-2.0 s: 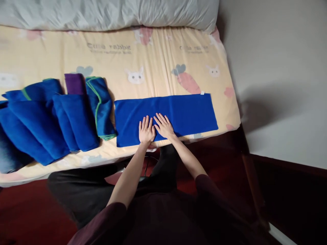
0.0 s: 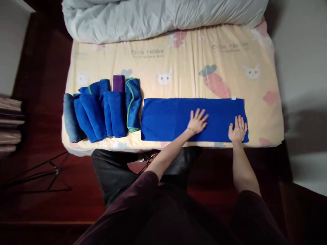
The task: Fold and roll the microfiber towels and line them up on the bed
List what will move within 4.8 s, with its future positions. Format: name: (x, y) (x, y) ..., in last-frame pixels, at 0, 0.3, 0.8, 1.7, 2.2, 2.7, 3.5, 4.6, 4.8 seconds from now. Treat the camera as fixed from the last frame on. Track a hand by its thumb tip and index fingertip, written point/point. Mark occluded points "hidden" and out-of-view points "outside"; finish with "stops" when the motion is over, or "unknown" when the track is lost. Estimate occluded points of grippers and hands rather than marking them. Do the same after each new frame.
left hand: (206, 123)/(209, 115) (160, 108)/(157, 101) (155, 128)/(153, 119) (162, 118)/(160, 109) (162, 117)/(160, 109) (163, 118)/(160, 109) (155, 113)/(151, 105) unknown
right hand: (232, 124)/(236, 116) (232, 125)/(236, 116) (232, 124)/(236, 116) (227, 119)/(233, 110) (221, 107)/(224, 98) (229, 111)/(234, 103) (235, 129)/(239, 121) (193, 140)/(192, 141) (194, 140)/(192, 140)

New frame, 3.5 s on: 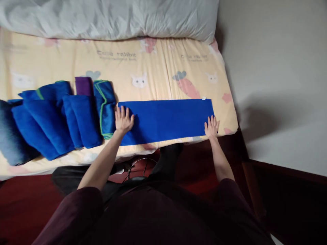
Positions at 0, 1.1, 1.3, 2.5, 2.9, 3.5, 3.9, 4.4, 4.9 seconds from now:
blue microfiber towel with white tag: (167, 121) (167, 121) (167, 121) (171, 120) (176, 121) (169, 118) (154, 112) (115, 159) (119, 158)
right hand: (206, 123)/(208, 117) (174, 137)/(173, 138) (175, 137)/(174, 138) (176, 136)/(173, 132) (179, 140)/(178, 141) (215, 124)/(211, 126) (247, 83)/(253, 72) (216, 139)/(226, 117) (182, 110)/(191, 103)

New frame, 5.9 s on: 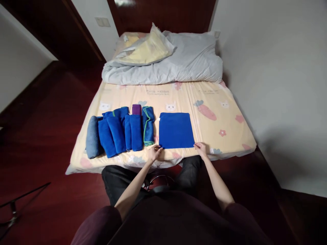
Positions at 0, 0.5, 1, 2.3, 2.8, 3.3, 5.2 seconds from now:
blue microfiber towel with white tag: (176, 130) (176, 131) (176, 138) (176, 138) (177, 134) stops
left hand: (162, 148)/(160, 148) (162, 146)/(158, 147) (162, 146)/(160, 145) (162, 119)/(162, 118) (163, 117)/(163, 115) (172, 127)/(171, 120) (160, 151)/(159, 153)
right hand: (192, 144)/(195, 145) (192, 146)/(196, 146) (194, 149)/(198, 148) (189, 121)/(189, 120) (186, 119)/(186, 117) (179, 127)/(181, 122) (192, 151)/(194, 152)

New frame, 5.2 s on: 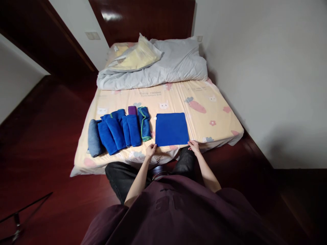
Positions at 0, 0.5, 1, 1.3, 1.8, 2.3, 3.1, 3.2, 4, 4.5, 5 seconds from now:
blue microfiber towel with white tag: (171, 129) (172, 132) (171, 131) (171, 130) (171, 131) (172, 132) (171, 132) (172, 132) (171, 132) (171, 135) (171, 135)
left hand: (158, 144)/(157, 147) (156, 147)/(155, 148) (157, 146)/(157, 145) (157, 143)/(157, 142) (155, 142)/(156, 142) (156, 142)/(156, 143) (161, 149)/(162, 142) (160, 148)/(162, 142) (158, 143)/(158, 141) (156, 143)/(156, 144) (157, 143)/(156, 145)
right hand: (187, 141)/(189, 142) (188, 144)/(190, 145) (187, 144)/(187, 143) (186, 140)/(186, 140) (188, 139)/(188, 140) (188, 139)/(188, 140) (181, 145)/(179, 140) (182, 145)/(180, 140) (184, 140)/(184, 138) (185, 138)/(187, 137) (185, 137)/(187, 137)

